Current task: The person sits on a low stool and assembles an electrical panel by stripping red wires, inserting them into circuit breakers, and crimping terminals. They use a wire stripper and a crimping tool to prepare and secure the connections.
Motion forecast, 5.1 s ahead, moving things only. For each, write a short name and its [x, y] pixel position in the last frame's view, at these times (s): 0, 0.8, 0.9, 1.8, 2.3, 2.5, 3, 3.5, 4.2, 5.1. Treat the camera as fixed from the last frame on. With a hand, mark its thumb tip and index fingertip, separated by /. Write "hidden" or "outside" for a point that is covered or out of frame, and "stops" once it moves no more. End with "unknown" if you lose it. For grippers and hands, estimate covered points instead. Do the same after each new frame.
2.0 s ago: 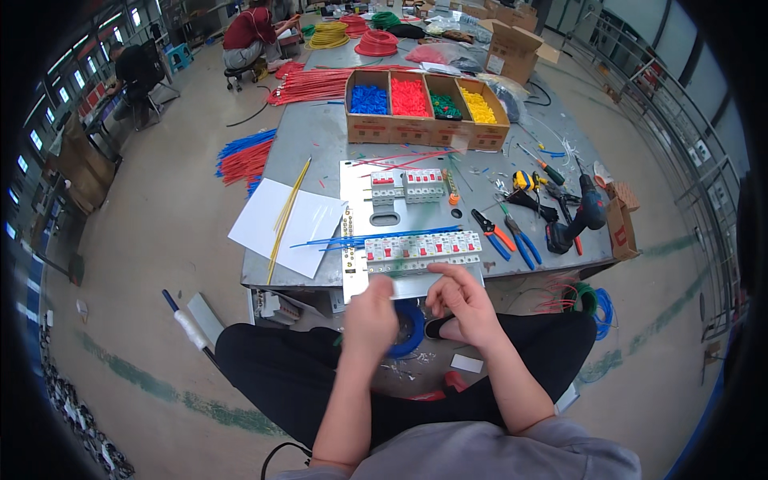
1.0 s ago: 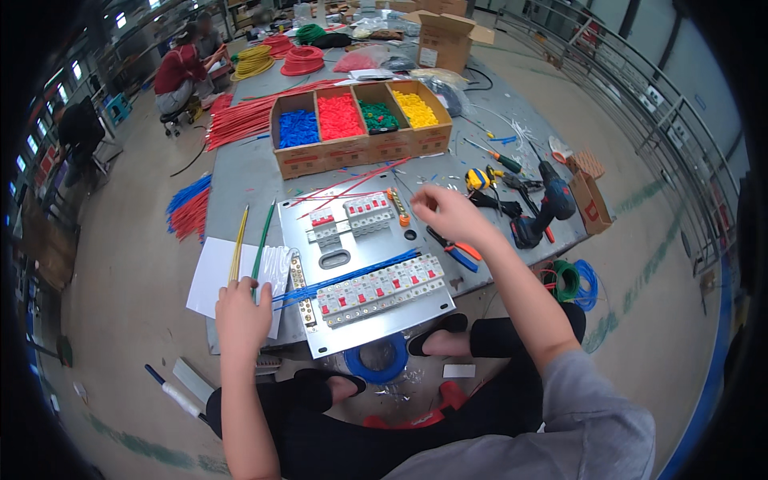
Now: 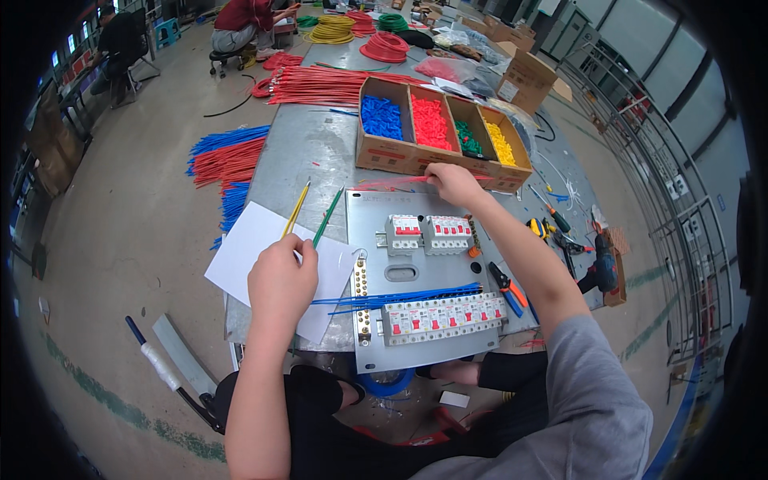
bunch of red wires: [420, 180] [296, 230] [298, 231] [342, 240] [473, 338] [499, 386] [455, 410] [439, 385] [416, 360] [396, 355]
single red wire: hidden hidden [354, 191] [402, 150] [600, 375] [510, 372] hidden hidden hidden hidden
left hand: [308, 245]/[302, 260] [259, 206]/[285, 202] [263, 206]/[288, 203] [336, 198]/[371, 202] [493, 305]/[504, 324] [512, 348]/[526, 357] [488, 377]/[484, 381] [506, 357]/[499, 357] [467, 338]/[459, 328] [410, 326]/[404, 315]
right hand: [432, 181]/[431, 177] [366, 186]/[368, 183] [360, 189]/[362, 185] [424, 127]/[432, 115] [659, 269]/[652, 263] [531, 298]/[527, 296] [480, 329]/[470, 328] [447, 310]/[444, 299] [433, 296]/[428, 283] [412, 310]/[413, 308]

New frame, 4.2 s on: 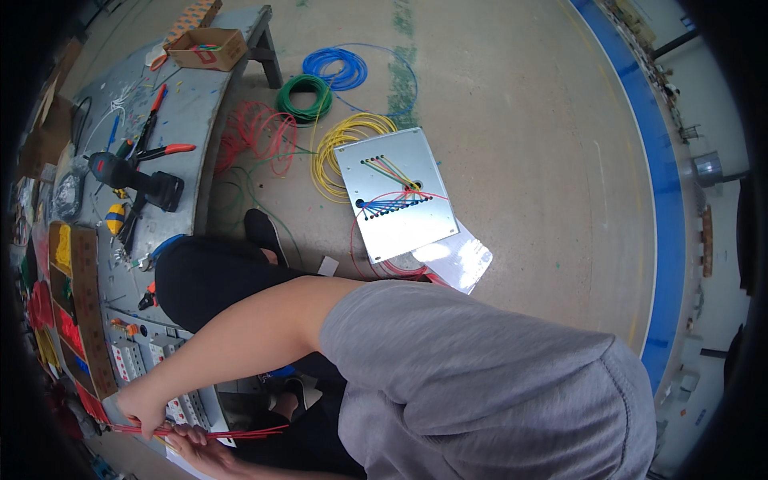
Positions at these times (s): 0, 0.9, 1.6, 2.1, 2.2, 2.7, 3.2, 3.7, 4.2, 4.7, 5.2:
bunch of red wires: [204, 434] [214, 422] [176, 453] [177, 454] [167, 451] [177, 438] [209, 437] [207, 441] [207, 435] [213, 442] [211, 421]
left hand: [169, 433]/[167, 428] [184, 426]/[182, 417] [179, 454]/[176, 441] [171, 447]/[170, 432] [166, 443]/[164, 429] [164, 428]/[165, 415] [176, 442]/[174, 429] [174, 439]/[175, 428] [172, 434]/[173, 424] [184, 446]/[185, 436] [195, 421]/[199, 412]
right hand: [153, 438]/[150, 424] [167, 443]/[170, 428] unknown

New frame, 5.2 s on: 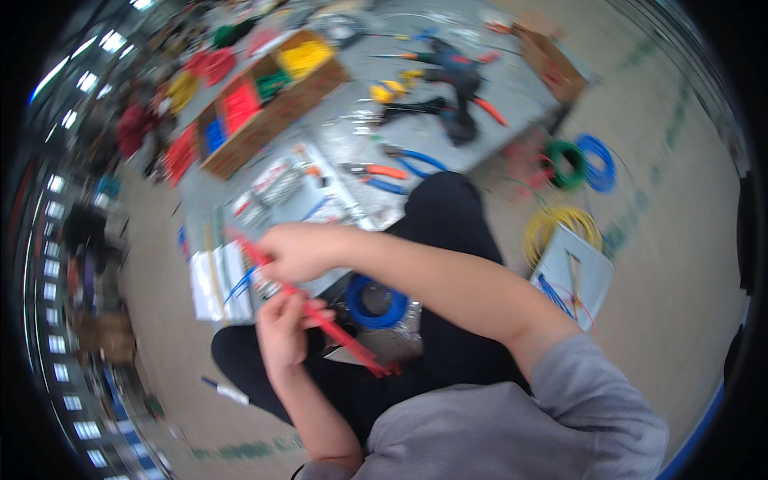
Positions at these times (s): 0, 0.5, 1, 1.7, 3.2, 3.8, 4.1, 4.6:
bunch of red wires: [310, 308] [315, 302] [315, 308] [328, 310] [345, 289] [347, 293] [348, 289] [346, 282]
left hand: [295, 294]/[305, 291] [321, 296]/[332, 293] [324, 302]/[335, 299] [334, 302]/[345, 297] [353, 304]/[363, 288] [354, 306]/[361, 296] [355, 304]/[360, 296] [355, 299]/[363, 290]
right hand: [272, 276]/[279, 272] [274, 274]/[258, 238] [269, 265]/[252, 239] [283, 266]/[266, 240] [300, 213]/[308, 217] stops

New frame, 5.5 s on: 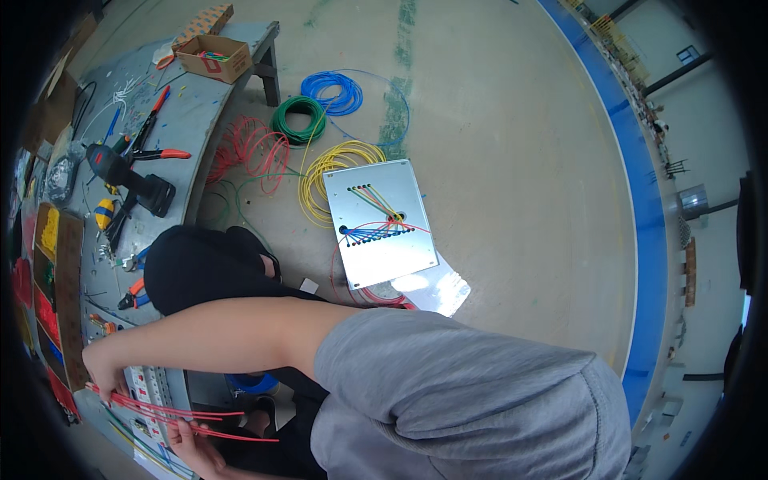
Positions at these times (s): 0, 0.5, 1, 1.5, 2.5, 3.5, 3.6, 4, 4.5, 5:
bunch of red wires: [178, 418] [179, 450] [181, 433] [185, 444] [173, 420] [185, 433] [184, 433] [178, 435] [183, 429] [185, 430]
left hand: [178, 417]/[176, 414] [170, 441]/[173, 438] [167, 435]/[169, 426] [164, 444]/[164, 426] [169, 420]/[165, 409] [170, 427]/[161, 417] [167, 428]/[159, 417] [158, 433]/[152, 425] [160, 425]/[162, 414] [162, 426]/[166, 413]
right hand: [111, 403]/[116, 395] [108, 429]/[114, 420] [116, 418]/[119, 408] [122, 422]/[127, 417] [118, 407]/[127, 403] [128, 415]/[130, 409] [126, 411]/[128, 406] [117, 409]/[121, 406] [125, 412]/[128, 410] [129, 411]/[129, 406]

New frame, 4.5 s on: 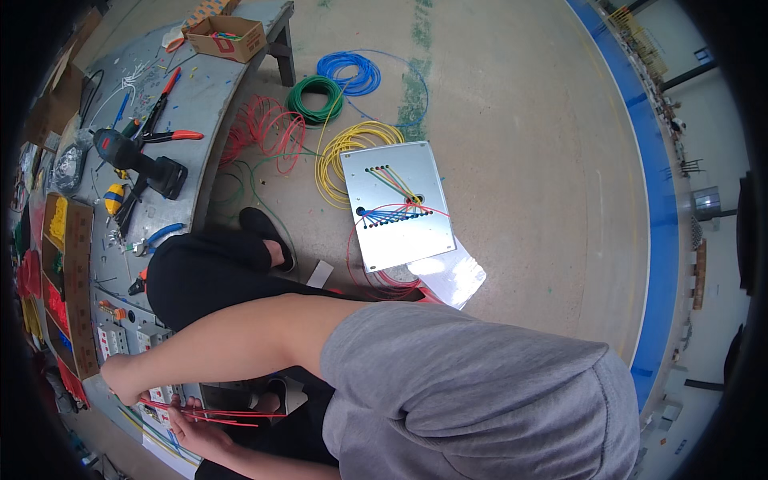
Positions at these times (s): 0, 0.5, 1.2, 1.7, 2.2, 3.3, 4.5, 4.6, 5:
right hand: [133, 396]/[137, 394] [138, 395]/[137, 390] [131, 399]/[142, 396] [123, 399]/[137, 400] [126, 398]/[137, 401] [123, 408]/[137, 404] stops

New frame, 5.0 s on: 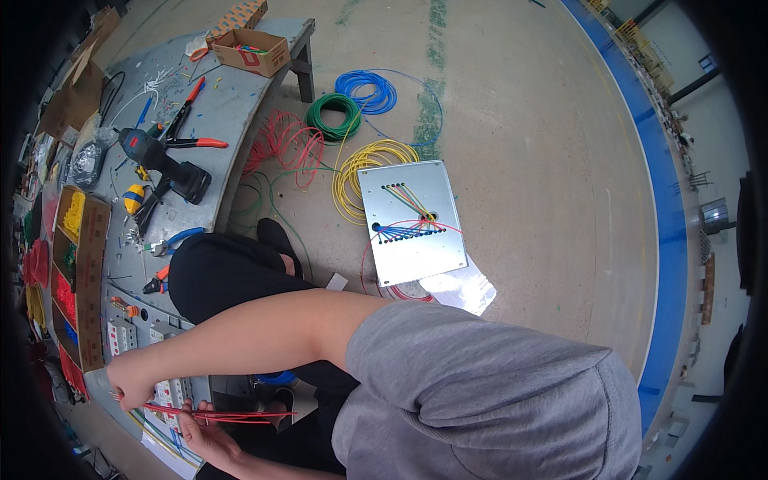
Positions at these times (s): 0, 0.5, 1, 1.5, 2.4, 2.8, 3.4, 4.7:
bunch of red wires: [199, 415] [199, 414] [200, 416] [205, 417] [194, 407] [200, 393] [200, 388] [193, 389]
left hand: [180, 414]/[184, 402] [181, 414]/[185, 402] [180, 416]/[184, 402] [184, 415]/[189, 404] [199, 412]/[191, 402] [213, 403]/[206, 389] [208, 399]/[209, 383] [195, 399]/[197, 383]
right hand: [131, 403]/[142, 397] [132, 405]/[141, 399] [133, 405]/[141, 400] [141, 405]/[147, 399] [134, 381]/[144, 377] [130, 368]/[138, 361] [124, 358]/[132, 352] [118, 354]/[127, 351]

